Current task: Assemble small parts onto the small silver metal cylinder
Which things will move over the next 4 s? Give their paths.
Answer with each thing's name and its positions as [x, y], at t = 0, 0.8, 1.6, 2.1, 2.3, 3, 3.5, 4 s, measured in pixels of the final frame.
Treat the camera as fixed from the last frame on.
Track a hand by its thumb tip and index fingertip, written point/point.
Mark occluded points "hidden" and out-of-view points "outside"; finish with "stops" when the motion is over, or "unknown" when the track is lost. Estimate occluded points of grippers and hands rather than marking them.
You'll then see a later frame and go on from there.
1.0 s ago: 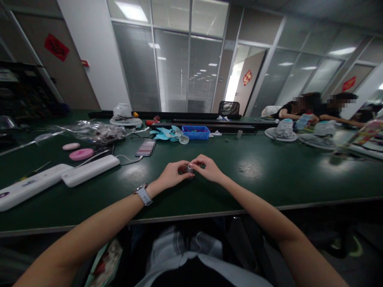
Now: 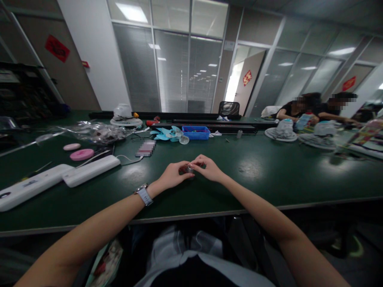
right hand: [192, 166]/[189, 166] [191, 167]/[189, 166] [192, 166]/[190, 163] [193, 166]/[192, 165] [193, 166]/[191, 166] [192, 167]/[197, 167] stops

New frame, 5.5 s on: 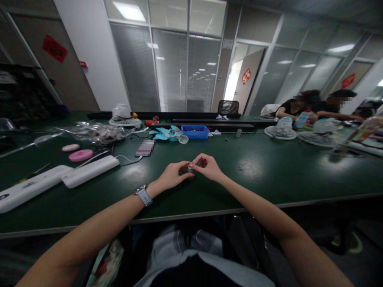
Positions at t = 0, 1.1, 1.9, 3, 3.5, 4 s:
tiny metal part: hidden hidden hidden hidden [197, 172] [194, 160]
right hand: [191, 166]/[195, 164] [191, 168]/[199, 167] [192, 166]/[201, 169] [199, 158]/[208, 161] [197, 175]/[203, 171] [197, 162]/[206, 164]

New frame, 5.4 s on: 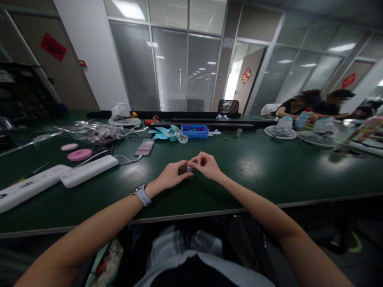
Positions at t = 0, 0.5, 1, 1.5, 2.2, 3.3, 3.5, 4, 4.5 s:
tiny metal part: hidden [196, 173] [193, 158] hidden hidden hidden hidden hidden hidden
tiny metal part: hidden hidden hidden hidden hidden [197, 172] [194, 156] hidden hidden
right hand: [191, 163]/[200, 163] [199, 174]/[206, 170] [197, 160]/[204, 164] [191, 164]/[197, 169] [190, 165]/[199, 166] [198, 173]/[202, 169] [196, 159]/[203, 161] [195, 164]/[196, 168] [190, 165]/[195, 167]

